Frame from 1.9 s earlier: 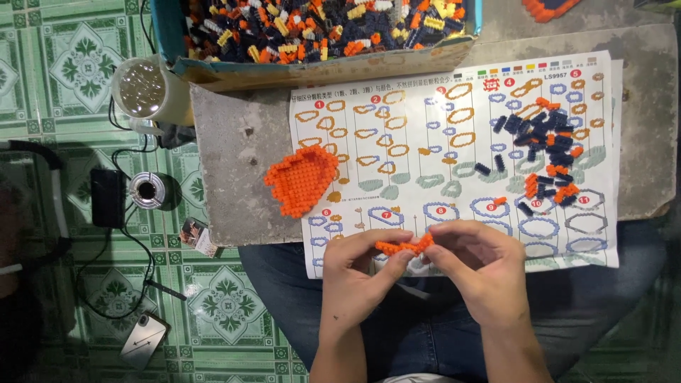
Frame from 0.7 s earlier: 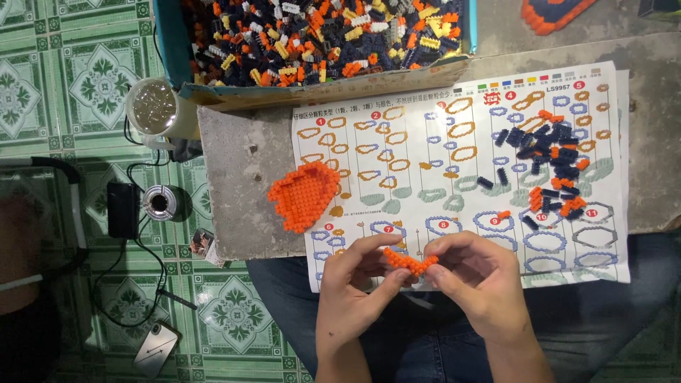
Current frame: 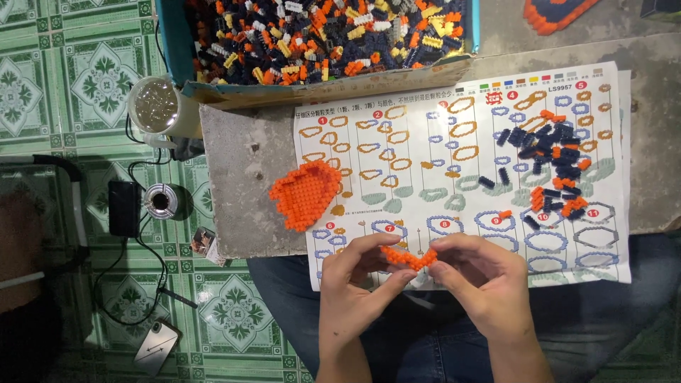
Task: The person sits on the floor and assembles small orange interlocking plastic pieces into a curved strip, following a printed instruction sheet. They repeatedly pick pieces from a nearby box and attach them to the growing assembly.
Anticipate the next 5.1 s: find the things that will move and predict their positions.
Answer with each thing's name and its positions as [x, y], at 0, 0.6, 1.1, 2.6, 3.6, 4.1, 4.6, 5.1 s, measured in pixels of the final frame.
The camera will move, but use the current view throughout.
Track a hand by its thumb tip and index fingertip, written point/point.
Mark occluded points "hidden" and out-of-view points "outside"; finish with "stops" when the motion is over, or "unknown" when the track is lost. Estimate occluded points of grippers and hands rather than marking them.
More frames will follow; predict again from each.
curved orange brick strip: [411, 261] [409, 264] [411, 266] [402, 269] [397, 261] [393, 260] [398, 259] [399, 260]
small orange brick: [504, 215] [504, 215] [504, 215] [504, 215] [490, 225] [439, 251] [420, 253] [419, 253]
left hand: [409, 274]/[394, 237] [413, 277]/[403, 254] [411, 281]/[396, 241] [414, 289]/[387, 234] [408, 280]/[385, 233] [406, 276]/[386, 228] [407, 274]/[388, 221] [408, 274]/[392, 221]
right hand: [435, 271]/[434, 246] [430, 280]/[432, 255] [432, 284]/[432, 258] [436, 287]/[435, 265] [493, 243]/[492, 223] [447, 265]/[442, 245] [430, 264]/[423, 245] [428, 264]/[423, 247]

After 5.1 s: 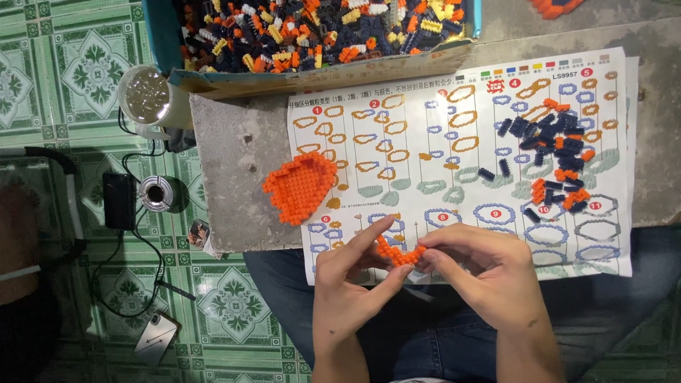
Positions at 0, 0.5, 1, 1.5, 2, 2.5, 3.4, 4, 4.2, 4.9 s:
curved orange brick strip: [400, 256] [403, 259] [404, 267] [401, 275] [394, 273] [394, 267] [389, 264] stops
small orange brick: [561, 174] [561, 174] [561, 174] [561, 174] [561, 174] [566, 179] [464, 245] [414, 258] stops
left hand: [409, 271]/[392, 216] [410, 274]/[398, 223] [412, 284]/[402, 233] [416, 288]/[415, 266] [412, 284]/[411, 266] [411, 281]/[410, 263] [409, 272]/[406, 257] [407, 275]/[407, 260] [405, 273]/[406, 259] [407, 271]/[405, 254]
right hand: [429, 261]/[424, 243] [424, 268]/[424, 249] [431, 280]/[430, 257] [427, 288]/[426, 268] [576, 216]/[581, 194] [572, 202]/[576, 181] [476, 260]/[470, 241] [427, 272]/[423, 252] [427, 273]/[421, 254] [422, 267]/[418, 251]

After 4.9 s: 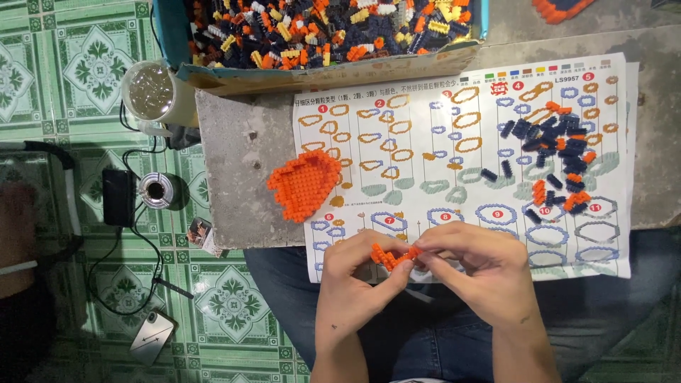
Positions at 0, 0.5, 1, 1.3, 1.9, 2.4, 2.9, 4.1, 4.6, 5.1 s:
small orange brick: [575, 178] [575, 178] [575, 178] [575, 178] [575, 178] [575, 178] [572, 181] [414, 256] [411, 254] [416, 257]
right hand: [424, 265]/[421, 249] [429, 266]/[425, 246] [426, 267]/[424, 243] [427, 269]/[425, 248] [467, 264]/[460, 234] [570, 215]/[577, 194] [580, 193]/[591, 188] [432, 260]/[428, 243] [426, 263]/[425, 245] [430, 266]/[426, 249]

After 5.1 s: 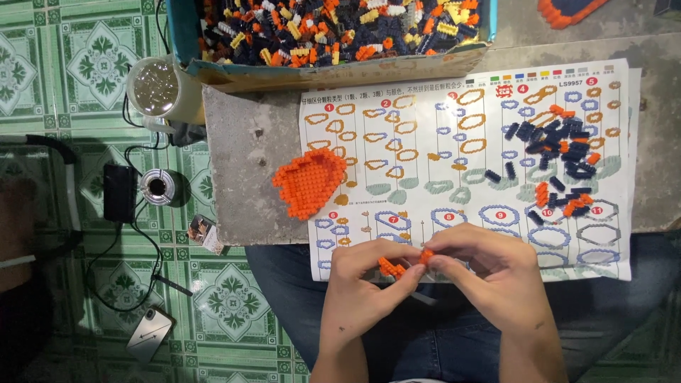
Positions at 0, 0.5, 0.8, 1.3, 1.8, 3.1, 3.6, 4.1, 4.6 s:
curved orange brick strip: [400, 270] [426, 272] [430, 269] [428, 258] [439, 258] [459, 215] [451, 209] [447, 206] [453, 204]
left hand: [420, 272]/[419, 253] [412, 275]/[417, 251] [408, 270]/[411, 254] [405, 263]/[398, 239] [409, 263]/[401, 244] [369, 147]/[364, 127] outside outside [432, 160]/[430, 141]
right hand: [435, 266]/[432, 250] [453, 272]/[452, 251] [457, 259]/[456, 237] [443, 277]/[433, 223] [452, 279]/[442, 220] [438, 231]/[436, 192] [436, 225]/[432, 191] [434, 221]/[428, 187] [438, 219]/[432, 183]

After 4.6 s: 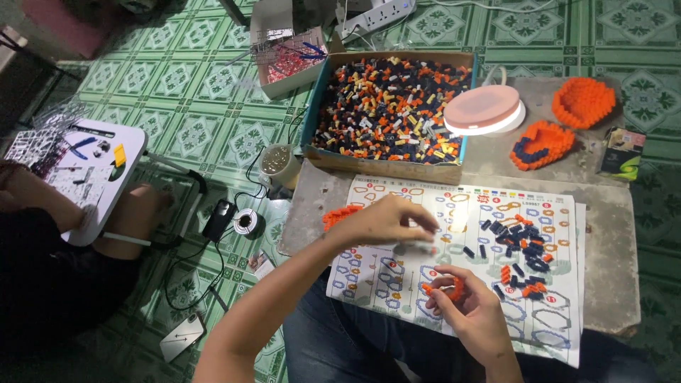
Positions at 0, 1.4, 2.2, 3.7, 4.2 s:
curved orange brick strip: [449, 290] [460, 300] [459, 303] [456, 298] [455, 299]
small orange brick: [437, 231] [433, 255] stops
left hand: [431, 241]/[435, 231] [358, 82]/[354, 100] [338, 66]/[350, 78] [355, 106]/[360, 101] [345, 96]/[343, 89]
right hand: [435, 299]/[435, 269] [450, 305]/[447, 284] [450, 307]/[447, 286] [448, 303]/[446, 281] [445, 305]/[442, 284]

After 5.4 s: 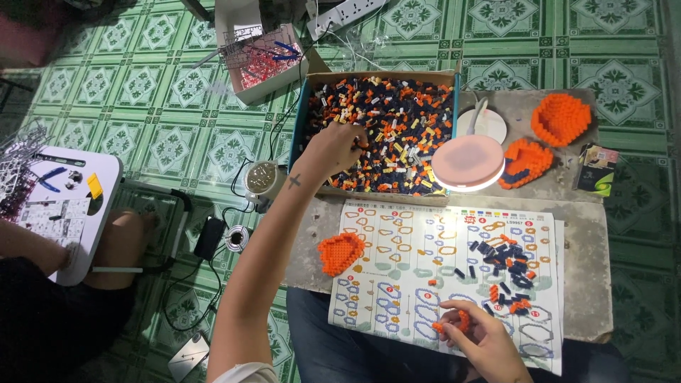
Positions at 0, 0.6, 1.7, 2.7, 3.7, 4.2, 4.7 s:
few small orange bricks: [356, 144] [342, 131] [336, 166] hidden [430, 245] [450, 266] [450, 266]
left hand: [353, 150]/[363, 143] [333, 128]/[332, 128] [334, 157]/[341, 166] [341, 179]/[326, 181] [432, 253]/[428, 256] [444, 249]/[454, 232] [364, 185]/[363, 181]

